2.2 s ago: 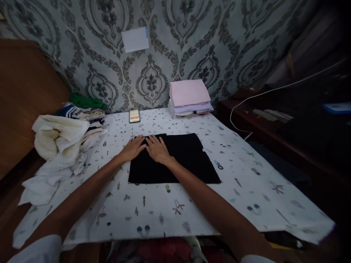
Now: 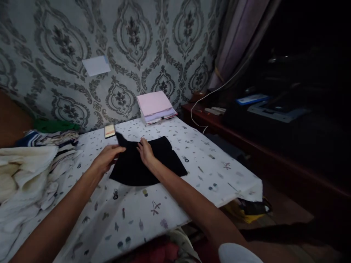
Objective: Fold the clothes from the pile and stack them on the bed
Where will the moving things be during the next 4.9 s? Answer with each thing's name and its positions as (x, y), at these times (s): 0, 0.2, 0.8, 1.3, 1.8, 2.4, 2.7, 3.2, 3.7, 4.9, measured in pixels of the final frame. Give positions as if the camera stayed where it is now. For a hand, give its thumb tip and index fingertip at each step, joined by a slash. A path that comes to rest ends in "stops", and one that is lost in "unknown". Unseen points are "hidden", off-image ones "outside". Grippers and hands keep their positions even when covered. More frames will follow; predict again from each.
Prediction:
black garment: (147, 161) (160, 154) (161, 155) (165, 157) stops
left hand: (129, 148)/(125, 150) (147, 134)/(147, 137) (160, 147)/(159, 139) (168, 152)/(165, 142) (180, 169)/(175, 154) (147, 137)/(146, 139) (150, 135)/(147, 139) (144, 148)/(144, 145) (156, 177)/(158, 171) (156, 162)/(153, 162)

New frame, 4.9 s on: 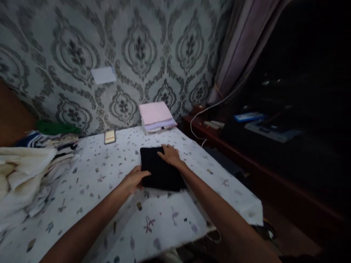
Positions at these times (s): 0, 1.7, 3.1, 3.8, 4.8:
black garment: (161, 168) (156, 109) (152, 110) stops
cream shirt: (22, 172) hidden (14, 157) (115, 187) (95, 156)
left hand: (152, 172)/(148, 171) (145, 113)/(140, 108) (35, 161)/(36, 158) (123, 233)/(131, 229) (34, 169)/(45, 166)
right hand: (159, 152)/(162, 146) (167, 107)/(168, 105) (151, 131)/(150, 131) (105, 168)/(105, 160) (148, 148)/(154, 148)

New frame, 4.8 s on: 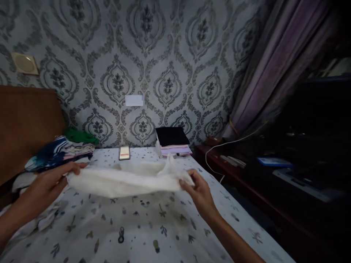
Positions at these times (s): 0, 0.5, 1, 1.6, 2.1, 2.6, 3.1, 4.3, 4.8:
cream shirt: (131, 180) (132, 213) (131, 213) (133, 203) (132, 204) (137, 207) (134, 213) stops
left hand: (68, 180)/(75, 177) (83, 232)/(88, 233) (118, 169)/(112, 173) (99, 158)/(99, 157) (112, 252)/(121, 234) outside (140, 195)/(138, 182) (126, 209)/(129, 192) outside/(108, 250)
right hand: (179, 180)/(183, 180) (163, 191)/(162, 184) (164, 173)/(171, 182) (178, 160)/(180, 159) (169, 216)/(162, 205) (199, 205)/(196, 189) (152, 181)/(149, 174) (133, 203)/(129, 188) outside/(166, 236)

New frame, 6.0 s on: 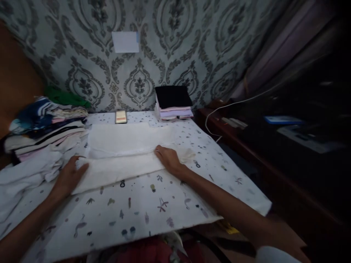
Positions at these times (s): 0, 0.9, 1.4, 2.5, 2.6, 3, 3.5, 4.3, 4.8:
cream shirt: (129, 155) (132, 153) (133, 154) (138, 158) (137, 157) (135, 161) (133, 160) (144, 156) (148, 155)
right hand: (157, 151)/(157, 153) (185, 155)/(180, 156) (191, 152)/(187, 151) (150, 122)/(146, 123) (152, 123)/(149, 123) (156, 135)/(152, 137) (139, 137)/(142, 130) (201, 155)/(203, 164) (193, 149)/(195, 153)

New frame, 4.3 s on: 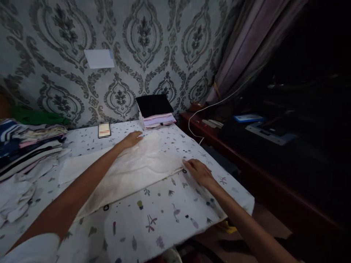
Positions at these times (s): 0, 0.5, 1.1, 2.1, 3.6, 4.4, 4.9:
cream shirt: (129, 169) (132, 167) (106, 177) (108, 179) (116, 173) (131, 170) (131, 169)
left hand: (141, 137)/(142, 134) (145, 129)/(149, 128) (110, 147)/(114, 147) (134, 167)/(130, 165) (132, 130)/(133, 128) (144, 139)/(147, 138) (149, 143)/(153, 142)
right hand: (183, 161)/(186, 169) (173, 157)/(175, 160) (129, 188)/(128, 192) (138, 177)/(136, 177) (170, 159)/(172, 160) (158, 136)/(155, 135) (156, 138)/(151, 135)

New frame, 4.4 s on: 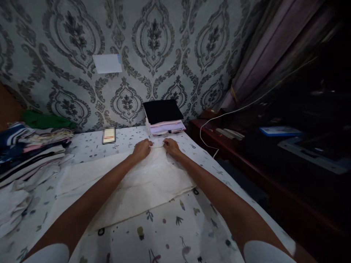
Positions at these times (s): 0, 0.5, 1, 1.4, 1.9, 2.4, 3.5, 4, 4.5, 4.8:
cream shirt: (132, 186) (132, 186) (126, 188) (126, 188) (126, 188) (124, 185) (121, 185) (121, 184) (121, 183) (118, 180)
left hand: (149, 149)/(153, 147) (154, 154)/(159, 152) (138, 165)/(141, 153) (118, 168)/(124, 157) (110, 175)/(114, 163) (132, 190)/(124, 192) (106, 194)/(104, 193) (75, 188)/(74, 192) (85, 193)/(86, 176) (104, 193)/(106, 172)
right hand: (164, 146)/(161, 144) (162, 148)/(157, 144) (157, 155)/(155, 147) (147, 153)/(146, 145) (168, 151)/(165, 147) (188, 193)/(182, 184) (183, 175)/(179, 178) (183, 177)/(179, 177) (179, 174)/(182, 179) (183, 174)/(184, 175)

